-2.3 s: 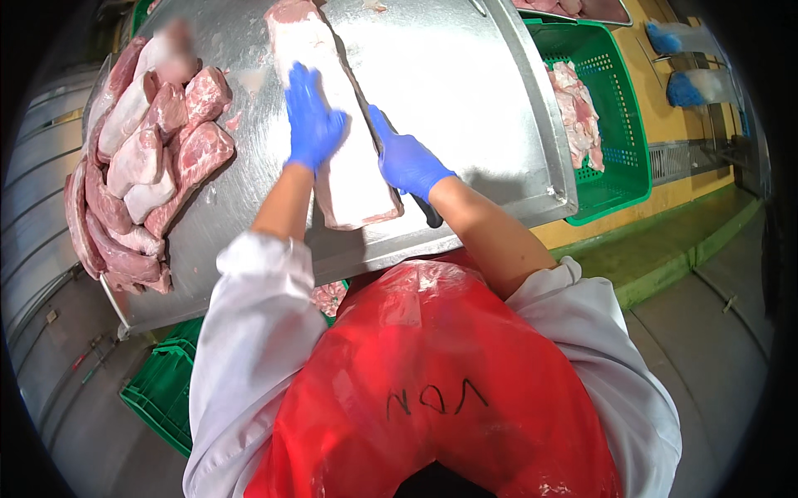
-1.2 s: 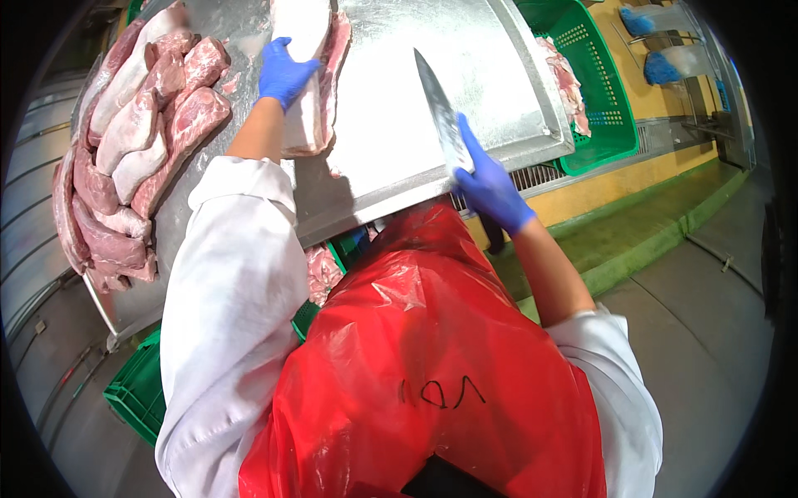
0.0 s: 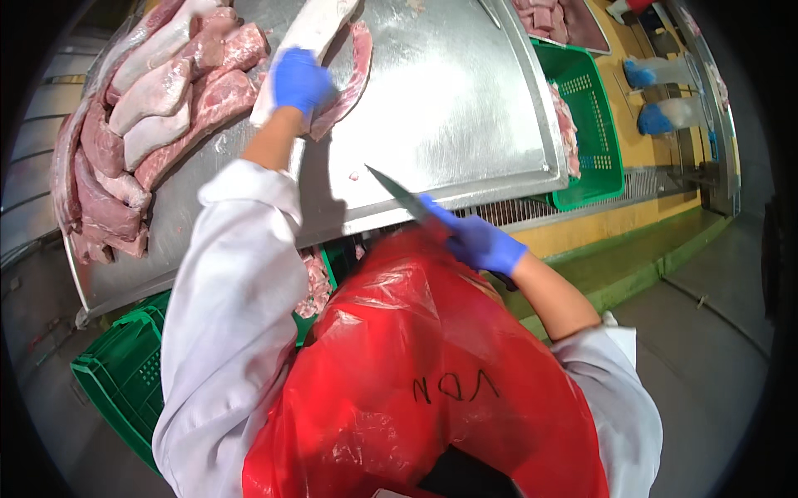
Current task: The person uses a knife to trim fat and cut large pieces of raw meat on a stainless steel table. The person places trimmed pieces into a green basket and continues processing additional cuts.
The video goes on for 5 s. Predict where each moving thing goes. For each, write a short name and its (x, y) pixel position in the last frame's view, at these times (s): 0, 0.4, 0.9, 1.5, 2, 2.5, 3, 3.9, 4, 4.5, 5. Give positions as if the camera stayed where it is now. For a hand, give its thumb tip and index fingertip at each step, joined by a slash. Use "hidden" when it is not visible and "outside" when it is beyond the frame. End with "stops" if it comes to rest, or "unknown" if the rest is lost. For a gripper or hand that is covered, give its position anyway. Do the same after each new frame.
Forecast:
large knife with black handle: (431, 220) (532, 181) (529, 151) (594, 183) (458, 118) (415, 44) (408, 88) (452, 219) (489, 187) (529, 152) (518, 132)
long pork loin with fat cap: (305, 47) (305, 48) (317, 24) (393, 62) (370, 117) (386, 85) (377, 85) (341, 72) (346, 68) (346, 63) (336, 66)
curved pink meat strip: (354, 85) (308, 150) hidden hidden hidden hidden hidden hidden hidden hidden hidden
pink meat strip with fat: hidden hidden hidden hidden hidden hidden hidden (372, 86) (372, 86) (355, 178) hidden
left hand: (324, 73)/(320, 54) (285, 164)/(280, 155) (302, 104)/(278, 75) (385, 91)/(395, 51) (332, 83)/(300, 73) (375, 52)/(367, 24) (368, 40)/(356, 14) (342, 55)/(334, 33) (374, 79)/(358, 39) (334, 185)/(333, 179) (314, 146)/(301, 147)
right hand: (447, 236)/(429, 191) (533, 207)/(542, 163) (533, 171)/(538, 127) (589, 207)/(608, 177) (456, 145)/(468, 107) (413, 53)/(421, 29) (409, 94)/(410, 61) (470, 235)/(456, 191) (497, 216)/(495, 169) (529, 173)/(541, 132) (520, 152)/(526, 112)

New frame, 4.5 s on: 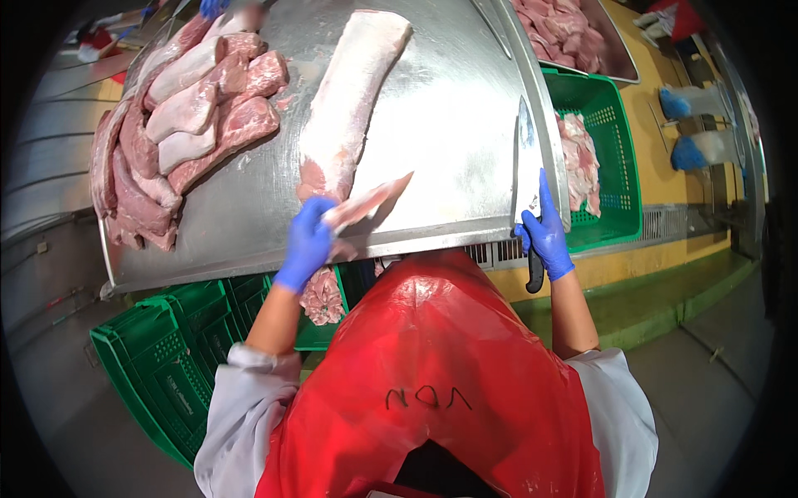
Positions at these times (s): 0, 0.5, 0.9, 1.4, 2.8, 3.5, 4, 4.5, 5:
large knife with black handle: (530, 193) (520, 171) (570, 198) (560, 180) (466, 162) (411, 162) (383, 138) (347, 153) (314, 209)
long pork loin with fat cap: (349, 100) (342, 101) (419, 94) (423, 132) (400, 125) (393, 126) (386, 119) stops
long strip of fat: hidden hidden hidden hidden (446, 104) (455, 91) (417, 111) (390, 111) (338, 146)
left hand: (333, 215)/(333, 209) (325, 173)/(315, 173) (402, 101)/(418, 63) (462, 155)/(460, 143) (446, 103)/(434, 106) (458, 89)/(453, 92) (483, 93)/(477, 96) (474, 80)/(463, 83) (467, 105)/(447, 103)
right hand: (527, 215)/(545, 172) (521, 192)/(531, 150) (566, 218)/(587, 184) (558, 203)/(575, 171) (469, 180)/(475, 135) (412, 180)/(403, 159) (386, 164)/(396, 129) (346, 175)/(355, 140) (309, 206)/(313, 167)

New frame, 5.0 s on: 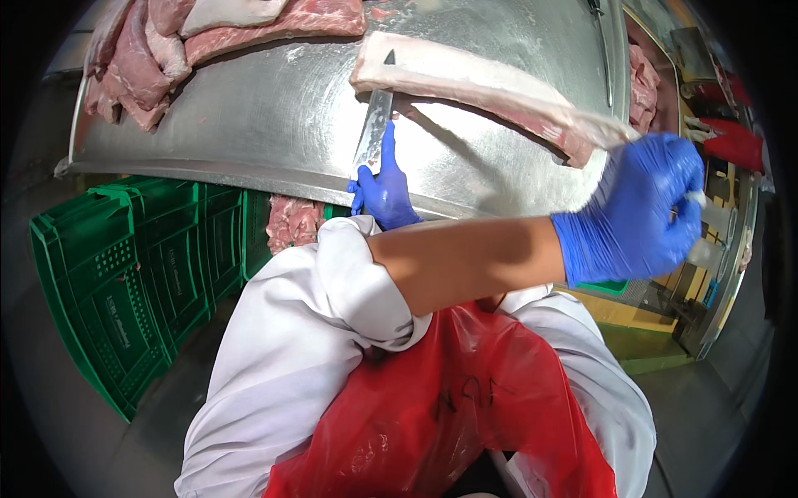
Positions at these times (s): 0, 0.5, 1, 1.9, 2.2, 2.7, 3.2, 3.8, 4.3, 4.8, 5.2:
large knife with black handle: (372, 139) (415, 133) (462, 128) (502, 178) (473, 192) (475, 167) (529, 198) (433, 159) (492, 182) (503, 207) (498, 174)
long strip of fat: (530, 108) hidden hidden (384, 159) (385, 161) (376, 151) (340, 153) (358, 176) (370, 160) (351, 162) (364, 154)
right hand: (368, 133)/(392, 94) (353, 118)/(373, 74) (462, 151)/(462, 117) (520, 205)/(511, 177) (488, 206)/(477, 178) (497, 192)/(490, 164) (545, 225)/(541, 195) (463, 178)/(448, 154) (513, 208)/(507, 180) (514, 215)/(504, 188) (514, 202)/(510, 172)

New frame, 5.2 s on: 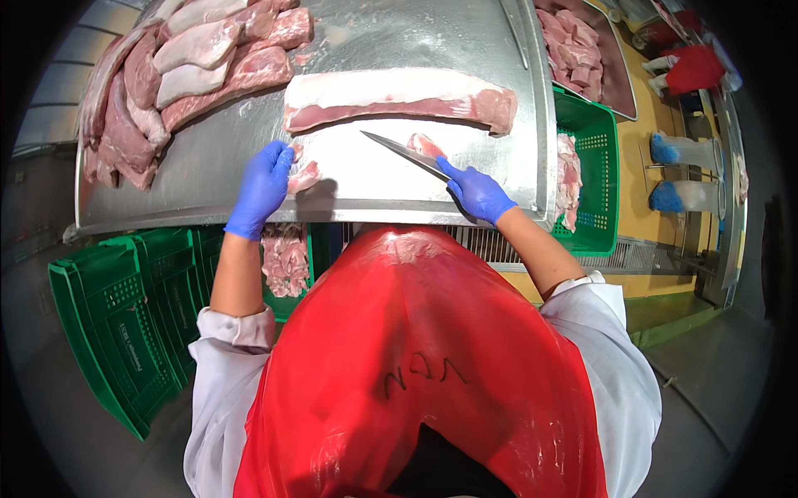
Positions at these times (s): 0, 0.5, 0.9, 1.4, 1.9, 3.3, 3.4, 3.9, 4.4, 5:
large knife with black handle: (430, 166) (478, 165) (514, 124) (495, 122) (451, 168) (459, 87) (442, 129) (438, 110) (395, 131) (365, 113)
long pork loin with fat cap: (401, 97) (401, 97) (401, 97) (401, 97) (393, 97) (389, 94) (381, 95) (378, 93) (387, 87) (380, 91)
long strip of fat: (299, 174) (626, 202) hidden hidden hidden hidden hidden hidden hidden hidden
small lean meat scrap: (426, 147) (426, 147) (401, 166) hidden hidden hidden hidden hidden hidden hidden
long strip of fat: hidden hidden hidden hidden hidden (440, 57) (428, 64) (437, 58) (444, 48) (433, 73)
left hand: (287, 152)/(293, 154) (632, 230)/(663, 204) (400, 172)/(401, 168) (312, 152)/(314, 136) (360, 88)/(358, 78) (437, 59)/(431, 62) (431, 54)/(426, 58) (442, 42)/(440, 49) (460, 38)/(459, 44) (509, 55)/(500, 65)
right hand: (451, 186)/(442, 160) (501, 197)/(499, 182) (509, 138)/(530, 115) (488, 140)/(511, 115) (453, 175)/(474, 145) (455, 104)/(465, 75) (446, 126)/(456, 94) (434, 115)/(445, 84) (397, 128)/(419, 95) (361, 125)/(378, 92)

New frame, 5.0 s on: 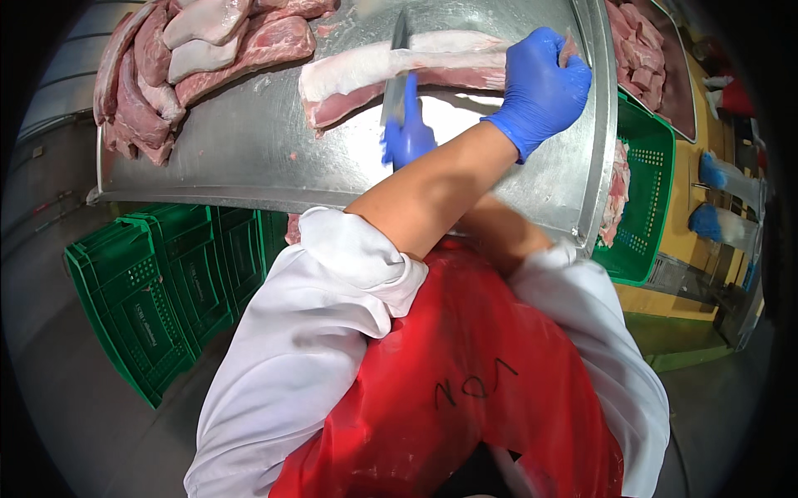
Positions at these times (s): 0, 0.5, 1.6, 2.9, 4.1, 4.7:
large knife with black handle: (395, 100) (369, 96) (257, 165) (437, 181) (676, 282) (481, 112)
long strip of fat: (480, 59) (480, 54) (497, 16) (507, 153) (550, 112) hidden
left hand: (580, 60)/(566, 69) (601, 67)/(585, 75) unknown
right hand: (389, 114)/(413, 75) (355, 119)/(379, 81) (290, 140)/(293, 117) (462, 191)/(431, 165) (657, 283)/(686, 287) (495, 147)/(499, 108)

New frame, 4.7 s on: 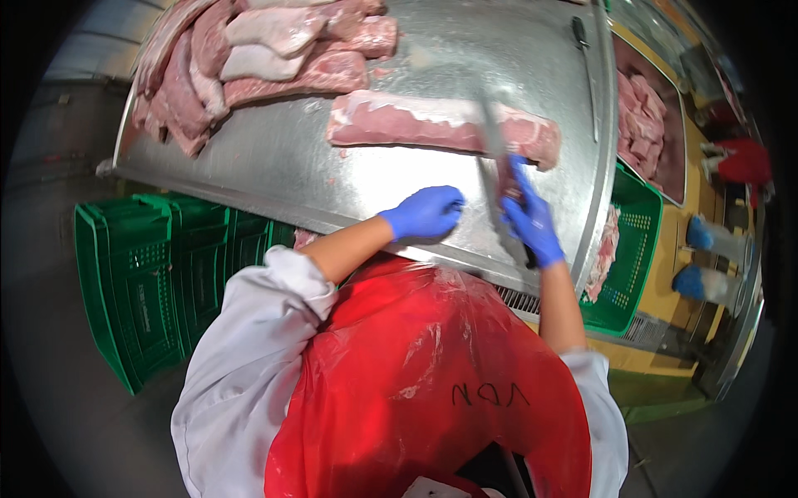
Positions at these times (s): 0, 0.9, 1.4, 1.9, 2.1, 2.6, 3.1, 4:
large knife with black handle: (504, 172) (402, 146) (370, 136) (422, 131) (368, 152) (360, 176) (538, 174) (511, 249)
long pork loin with fat cap: (443, 124) (443, 124) (443, 124) (448, 129) (449, 131) (444, 134) (444, 134) (443, 157)
left hand: (462, 216)/(462, 207) (281, 217)/(281, 211) (272, 198)/(271, 192) (360, 150)/(347, 150) (347, 152)/(340, 160) (337, 166)/(336, 170) (299, 190)/(287, 178) (425, 161)/(421, 137)
right hand: (511, 203)/(519, 170) (408, 152)/(394, 121) (381, 160)/(375, 127) (425, 158)/(431, 117) (378, 168)/(373, 133) (380, 183)/(357, 155) (531, 192)/(552, 159) (507, 260)/(529, 221)

